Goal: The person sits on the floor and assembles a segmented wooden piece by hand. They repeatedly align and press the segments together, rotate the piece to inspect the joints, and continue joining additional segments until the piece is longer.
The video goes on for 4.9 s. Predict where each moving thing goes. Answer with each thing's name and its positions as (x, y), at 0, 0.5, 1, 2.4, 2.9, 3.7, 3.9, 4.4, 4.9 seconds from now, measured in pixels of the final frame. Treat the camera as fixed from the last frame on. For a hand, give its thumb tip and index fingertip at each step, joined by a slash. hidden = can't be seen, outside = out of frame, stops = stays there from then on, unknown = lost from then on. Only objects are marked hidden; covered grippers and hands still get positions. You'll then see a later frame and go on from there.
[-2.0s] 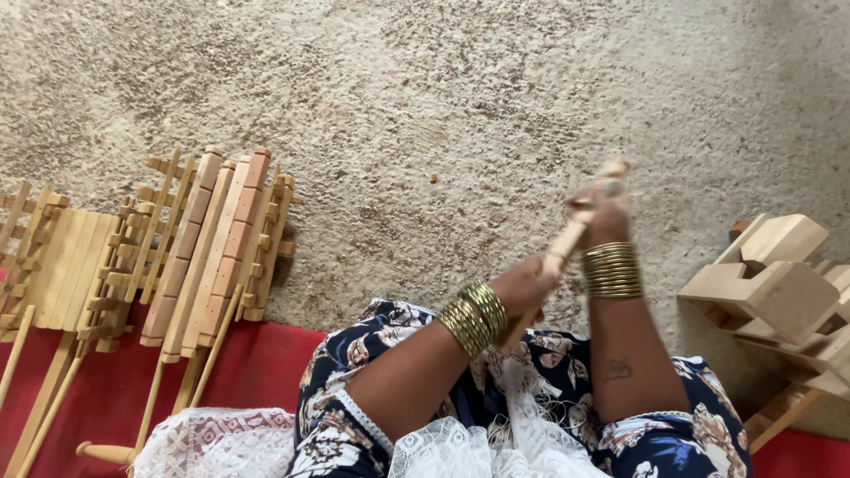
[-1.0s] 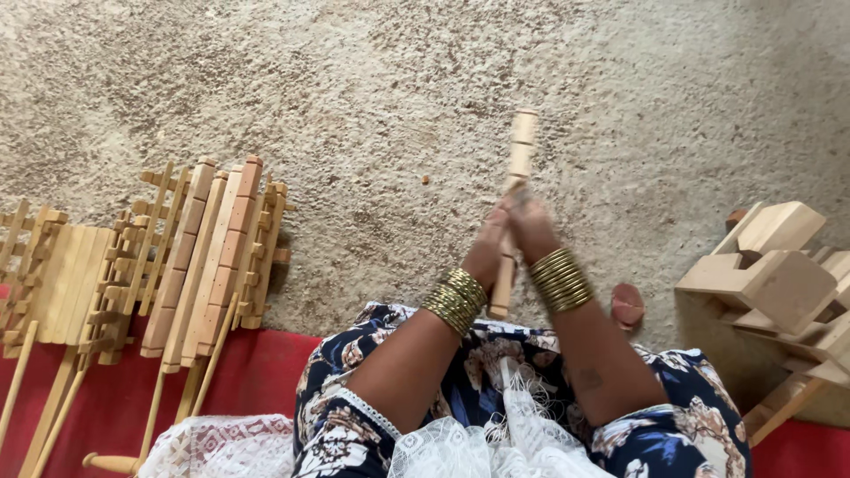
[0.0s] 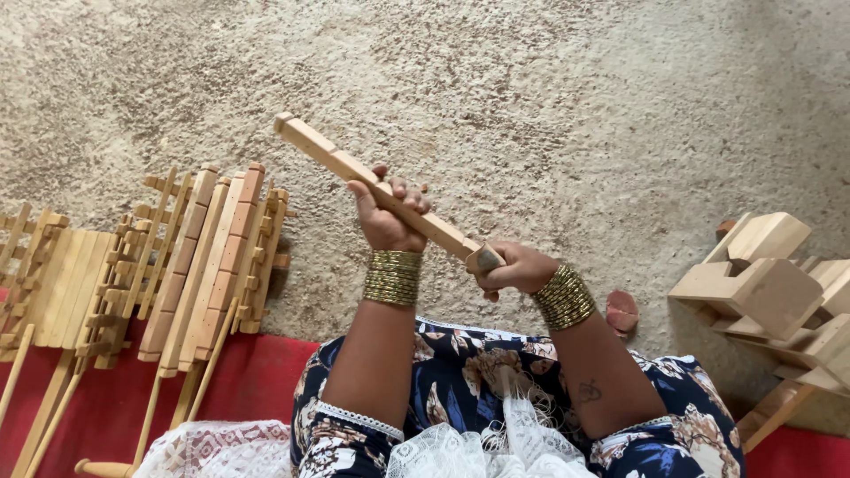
long grooved wooden bar: (382, 193) (410, 160) (427, 157) (522, 221) (503, 217) (497, 221) (530, 243) (501, 225) (491, 222)
small folded piece of sandpaper: (486, 259) (464, 254) (511, 245) (537, 223) (511, 223) (510, 239) (551, 221) (513, 241) (501, 241)
left hand: (345, 182)/(382, 173) (423, 184)/(445, 190) (438, 181)/(457, 190) (512, 243)/(513, 233) (494, 224)/(511, 233) (492, 222)/(507, 235) (523, 245)/(532, 262) (499, 233)/(505, 247) (488, 225)/(501, 237)
right hand: (483, 282)/(474, 272) (457, 280)/(449, 265) (499, 243)/(497, 242) (536, 223)/(557, 211) (511, 240)/(508, 231) (517, 236)/(512, 236) (547, 218)/(543, 216) (521, 234)/(515, 235) (509, 233)/(505, 234)

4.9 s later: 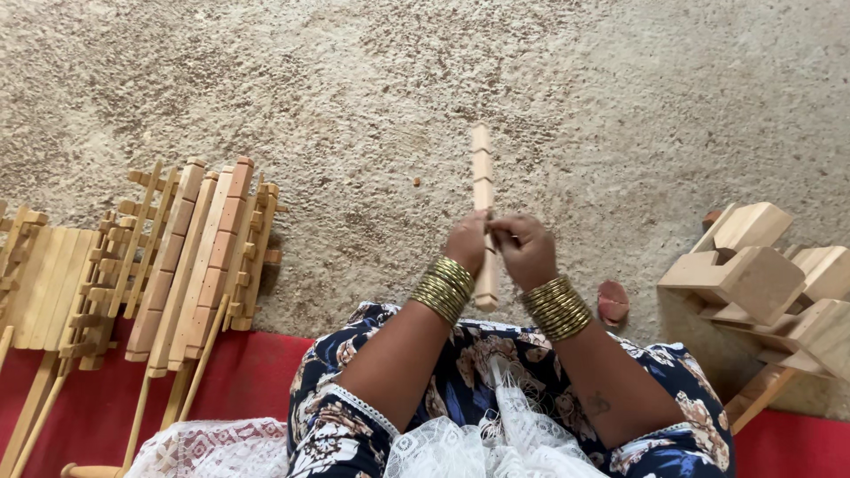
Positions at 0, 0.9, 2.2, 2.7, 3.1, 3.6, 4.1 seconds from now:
long grooved wooden bar: (483, 215) (516, 230) (536, 260) (549, 275) (546, 261) (526, 242) (428, 180)
small folded piece of sandpaper: (494, 234) (534, 220) (545, 201) (542, 205) (539, 209) (536, 213) (489, 244)
left hand: (481, 218)/(493, 230) (511, 242)/(514, 254) (550, 299)/(551, 266) (549, 321)/(551, 275) (543, 306)/(547, 271) (534, 278)/(539, 254) (422, 173)/(451, 178)
right hand: (502, 226)/(498, 227) (534, 208)/(530, 210) (531, 217)/(540, 199) (582, 199)/(593, 179) (556, 207)/(592, 181) (525, 218)/(549, 186) (482, 244)/(494, 210)

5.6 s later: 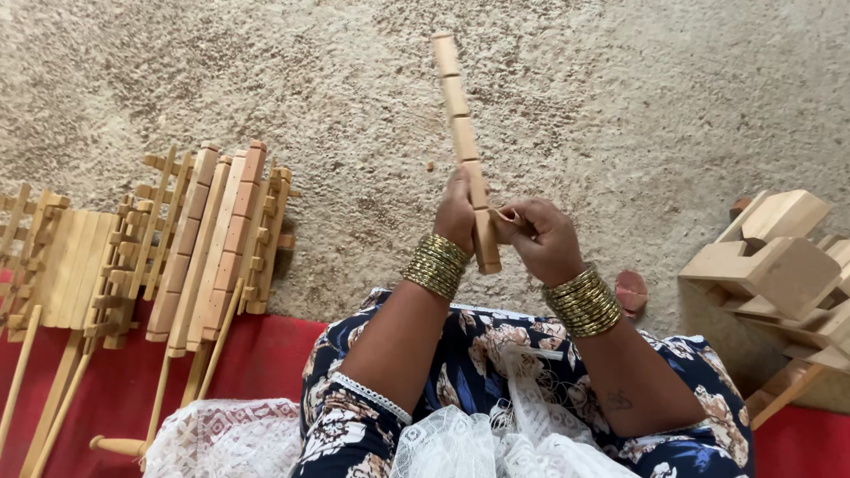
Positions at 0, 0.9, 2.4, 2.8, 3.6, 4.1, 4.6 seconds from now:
long grooved wooden bar: (466, 154) (513, 174) (516, 183) (517, 184) (528, 192) (525, 195) (518, 198)
small folded piece of sandpaper: (505, 219) (523, 232) (519, 239) (518, 245) (563, 197) (558, 212) (559, 207)
left hand: (460, 170)/(481, 174) (506, 192)/(515, 189) (513, 201)/(515, 185) (510, 193)/(512, 188) (517, 195)/(530, 196) (509, 201)/(524, 209) (508, 194)/(522, 206)
right hand: (503, 222)/(503, 213) (516, 242)/(520, 234) (514, 245)/(515, 237) (516, 246)/(516, 244) (555, 198)/(559, 212) (545, 215)/(551, 215) (542, 211)/(548, 205)

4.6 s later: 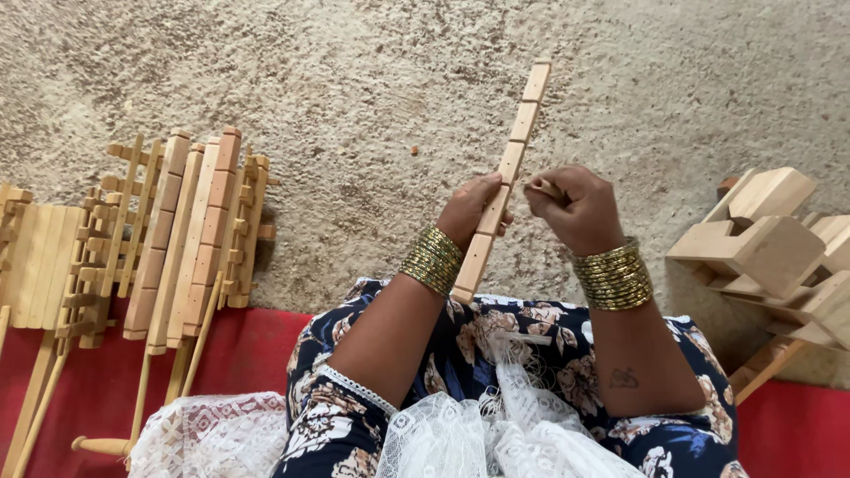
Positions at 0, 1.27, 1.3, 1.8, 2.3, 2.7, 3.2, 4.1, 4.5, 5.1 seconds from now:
long grooved wooden bar: (505, 181) (503, 188) (506, 193) (517, 204) (564, 229) (498, 172) (487, 199) (491, 201) (486, 200) (462, 184)
small folded piece of sandpaper: (546, 190) (512, 173) (509, 177) (522, 168) (650, 154) (614, 171) (493, 196) (517, 183) (536, 182) (547, 182)
left hand: (495, 177)/(509, 189) (496, 189)/(507, 201) (498, 190)/(510, 203) (517, 205)/(528, 222) (557, 223)/(564, 231) (411, 154)/(441, 153) (425, 168)/(450, 176) (460, 169)/(472, 182) (460, 163)/(469, 179) (413, 156)/(430, 176)
right hand: (529, 194)/(535, 187) (511, 178)/(512, 158) (512, 178)/(514, 155) (530, 180)/(542, 154) (643, 144)/(637, 144) (609, 165)/(610, 163) (500, 194)/(493, 196) (504, 183)/(512, 166) (533, 174)/(536, 180) (546, 159)/(541, 173)

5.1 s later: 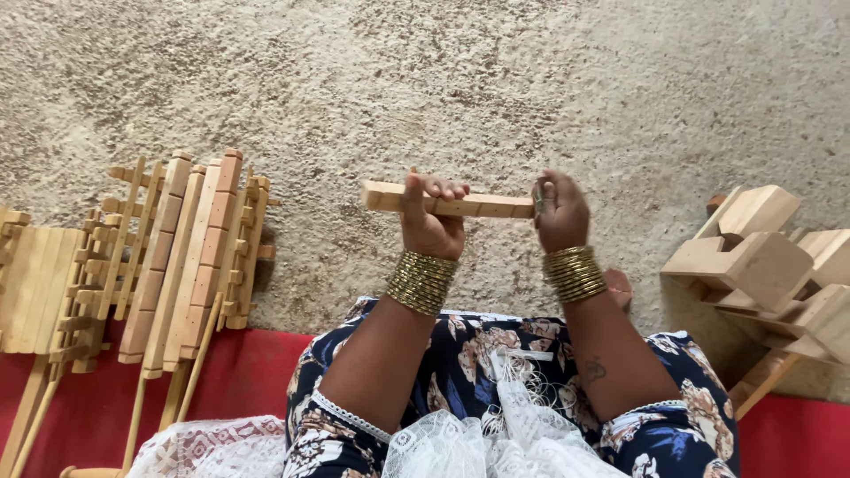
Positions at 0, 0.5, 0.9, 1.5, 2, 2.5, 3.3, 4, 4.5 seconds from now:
long grooved wooden bar: (460, 203) (484, 216) (490, 216) (476, 198) (467, 206) (434, 193) (450, 212) (445, 208) (453, 217)
small folded piece of sandpaper: (542, 200) (493, 229) (460, 220) (449, 218) (533, 185) (529, 199) hidden hidden hidden
left hand: (412, 177)/(428, 195) (430, 186)/(444, 205) (405, 189)/(436, 205) (382, 185)/(419, 194) (432, 178)/(437, 183) (394, 185)/(384, 172) (420, 202)/(411, 192) (391, 187)/(392, 196) (397, 195)/(398, 196)
right hand: (540, 178)/(536, 191) (518, 199)/(512, 209) (488, 249)/(460, 214) (463, 240)/(455, 228) (546, 192)/(539, 172) (526, 194)/(516, 183) (473, 217)/(461, 205) (471, 221)/(457, 208) (460, 227)/(448, 210)

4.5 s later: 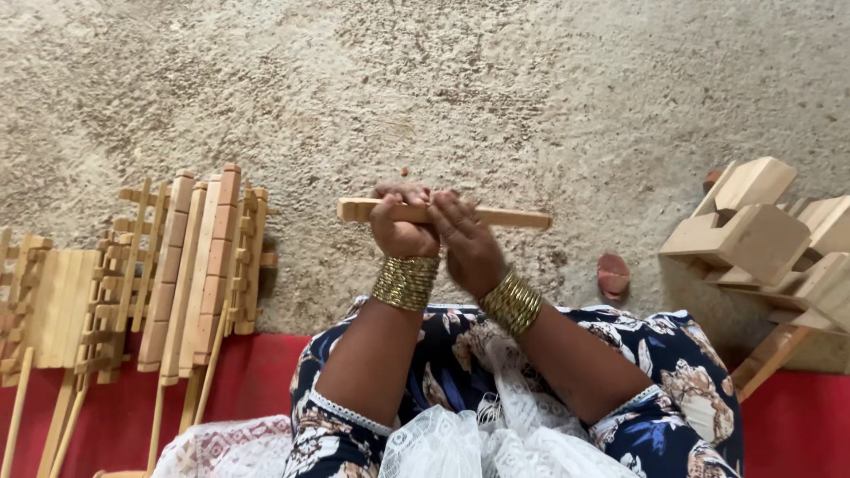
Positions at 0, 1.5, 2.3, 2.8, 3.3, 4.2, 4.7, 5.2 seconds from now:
long grooved wooden bar: (445, 214) (470, 222) (447, 220) (442, 224) (460, 215) (459, 206) (454, 218) (482, 205)
left hand: (389, 196)/(391, 197) (429, 226)/(438, 215) (389, 224)/(413, 219) (390, 230)/(412, 225) (406, 217)/(430, 210) (392, 215)/(429, 199) (395, 223)/(426, 209) (395, 214)/(425, 202)
right hand: (453, 223)/(440, 207) (477, 235)/(456, 211) (477, 211)/(462, 204) (443, 249)/(430, 231) (477, 234)/(458, 217) (542, 184)/(529, 171) (492, 210)/(479, 191) (525, 191)/(526, 179)

